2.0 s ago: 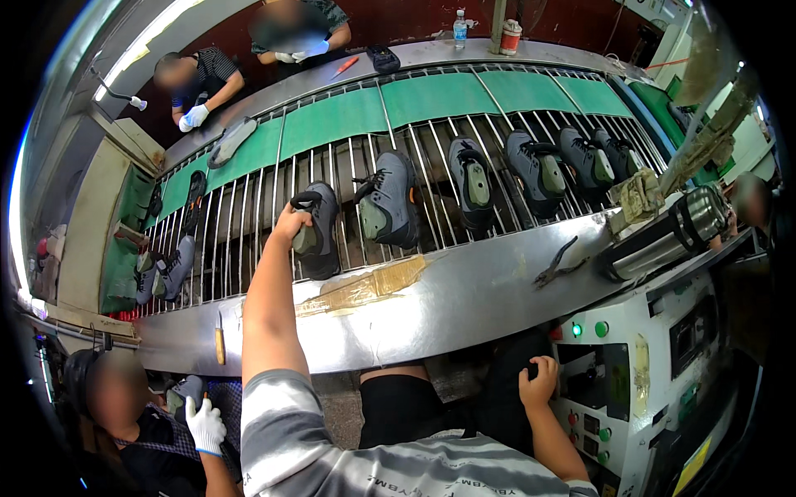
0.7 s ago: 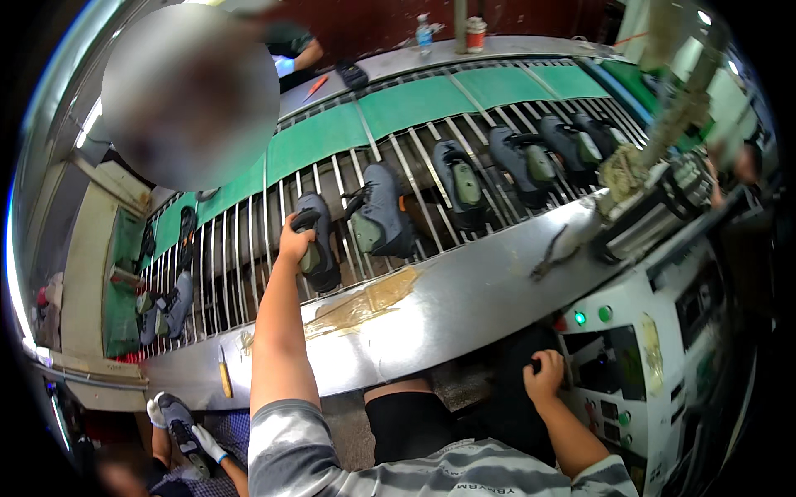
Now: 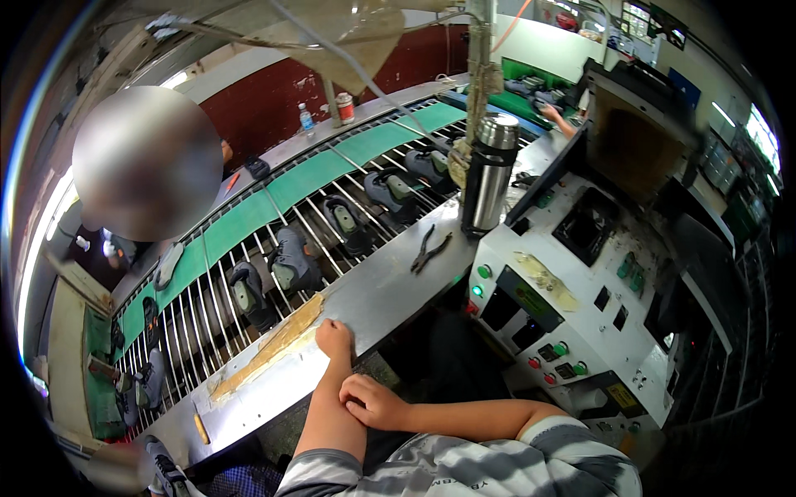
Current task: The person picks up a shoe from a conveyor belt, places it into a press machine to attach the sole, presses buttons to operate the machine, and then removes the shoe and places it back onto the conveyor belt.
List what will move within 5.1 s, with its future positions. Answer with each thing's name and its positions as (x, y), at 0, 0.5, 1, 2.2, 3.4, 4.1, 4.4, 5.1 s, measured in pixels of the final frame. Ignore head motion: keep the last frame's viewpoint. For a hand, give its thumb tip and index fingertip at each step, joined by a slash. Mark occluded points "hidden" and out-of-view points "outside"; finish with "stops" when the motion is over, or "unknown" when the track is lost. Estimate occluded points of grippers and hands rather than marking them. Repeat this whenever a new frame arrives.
grey shoe with green last: hidden hidden (207, 338) (207, 338) (207, 338) (207, 338) (202, 333) (176, 322)
left hand: (336, 322)/(335, 325) (330, 322)/(326, 326) (326, 324)/(323, 328) (333, 320)/(333, 325) (330, 322)/(330, 327) (293, 334)/(288, 330) (246, 336)/(234, 323) (191, 313)/(185, 304)
right hand: (348, 404)/(343, 400) (359, 418)/(347, 407) (358, 418)/(344, 408) (347, 426)/(332, 419) (345, 436)/(331, 421) (475, 377)/(477, 376) (522, 383)/(522, 384) (451, 360)/(446, 353)

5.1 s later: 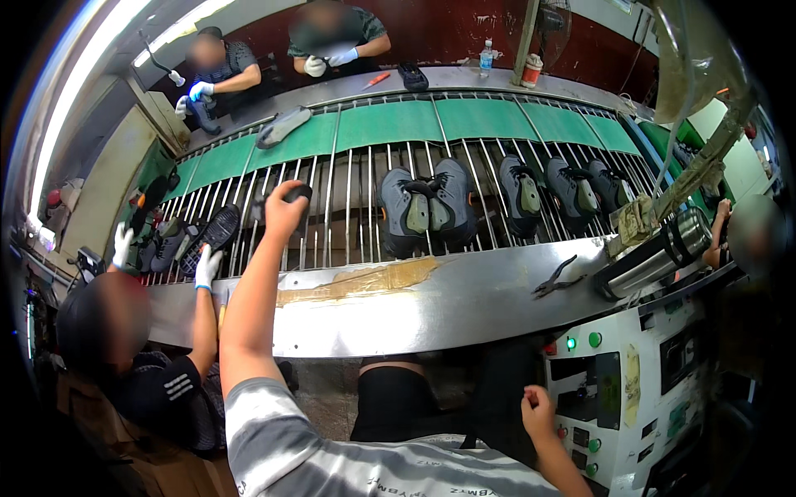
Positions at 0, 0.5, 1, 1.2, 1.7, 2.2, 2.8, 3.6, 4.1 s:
grey shoe with green last: (281, 204) (464, 458) (665, 469) (682, 444) (701, 358) (694, 353) (715, 399) (715, 399) hidden
grey shoe with green last: hidden hidden (687, 473) (687, 473) (687, 473) (687, 473) (687, 473) (685, 468) outside
left hand: (303, 200)/(299, 186) (391, 401)/(403, 362) (587, 409)/(609, 378) (519, 334)/(518, 332) (424, 320)/(421, 321) (424, 319)/(421, 320) (432, 310)/(433, 308) (474, 307)/(476, 308) (458, 327)/(461, 327)
right hand: (526, 398)/(528, 390) (461, 406)/(502, 377) (569, 463)/(634, 424) (642, 431)/(673, 408) (709, 339)/(719, 353) (699, 332)/(705, 339) (669, 392)/(682, 388) (682, 459)/(683, 471) (662, 488)/outside

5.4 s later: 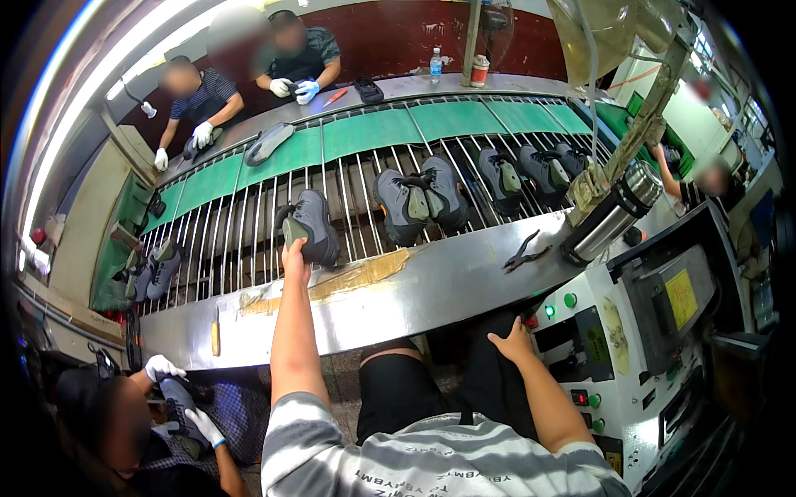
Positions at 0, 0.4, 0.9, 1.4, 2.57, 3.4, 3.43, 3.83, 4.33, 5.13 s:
grey shoe with green last: (311, 229) (336, 222) (346, 218) stops
left hand: (303, 239)/(300, 233) (342, 235)/(321, 222) (365, 222)/(367, 223) (379, 217)/(379, 214) (344, 302)/(345, 302) (350, 301)/(351, 305) (350, 302)/(351, 306) (347, 298)/(348, 300) (239, 215)/(228, 215) (222, 207)/(222, 204)
right hand: (490, 337)/(519, 316) (484, 322)/(510, 314) (487, 319)/(503, 317) (491, 320)/(507, 318) (323, 278)/(323, 276) (319, 285)/(322, 280) (320, 286)/(323, 281) (325, 283)/(330, 281) (320, 286)/(325, 285) (317, 289)/(323, 288)

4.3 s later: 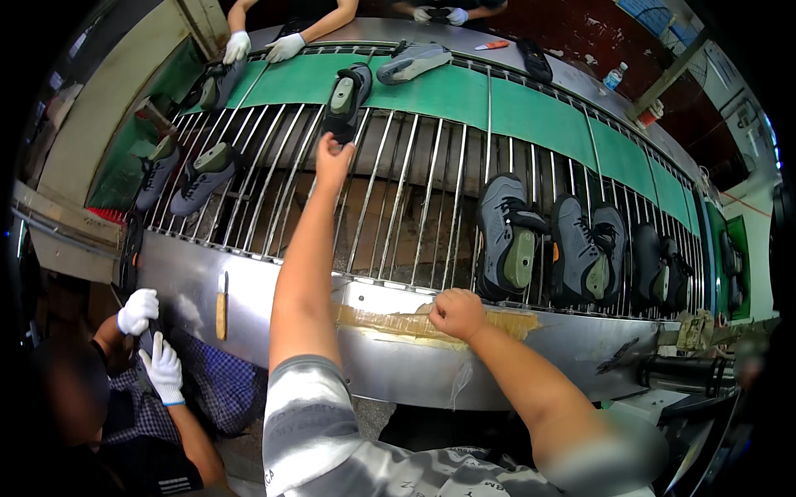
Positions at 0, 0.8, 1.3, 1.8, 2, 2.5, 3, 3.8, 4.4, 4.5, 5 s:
grey shoe with green last: (347, 101) (343, 106) (371, 282) (597, 409) (626, 481) outside outside outside outside outside hidden
left hand: (350, 144)/(330, 134) (327, 121)/(326, 115) (333, 345)/(356, 312) (514, 452)/(542, 409) (572, 496)/(592, 463) (535, 473)/(522, 478) (540, 469)/(527, 476) outside (573, 449)/(570, 447) (564, 401)/(561, 398) (426, 356)/(427, 357)
right hand: (436, 308)/(444, 311) (429, 309)/(437, 310) (417, 292)/(422, 288) (557, 481)/(610, 428) outside/(621, 490) outside outside outside outside outside (685, 440)/(689, 455)

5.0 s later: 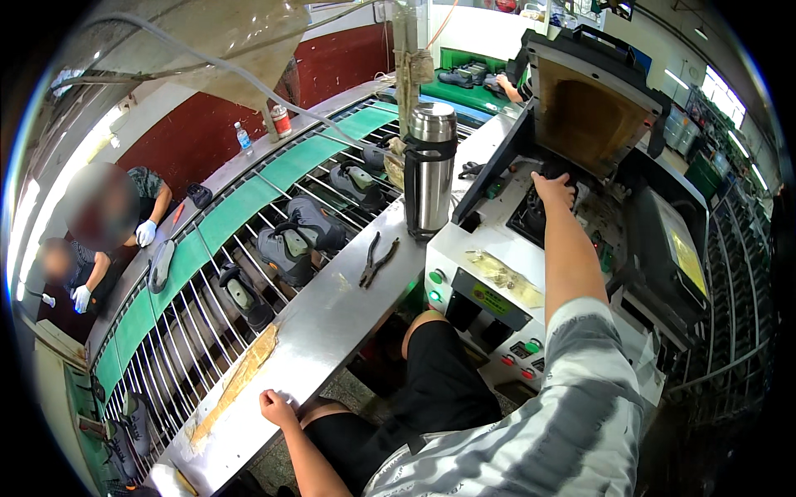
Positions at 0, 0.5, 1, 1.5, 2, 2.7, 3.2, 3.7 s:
grey shoe with green last: (547, 199) (572, 192) (393, 292) (204, 372) (207, 333) (214, 324) stops
left hand: (269, 392)/(274, 393) (276, 388)/(279, 389) (307, 386)/(320, 351) (202, 397)/(207, 383) (210, 350)/(198, 344) (256, 382)/(238, 372) (259, 381)/(242, 372) (262, 375)/(248, 367)
right hand: (539, 179)/(568, 173) (539, 217)/(582, 219) (389, 343)/(390, 315) (436, 282)/(437, 273) (487, 264)/(489, 265) (567, 198)/(572, 197) (557, 199)/(565, 193) (569, 317)/(583, 277)

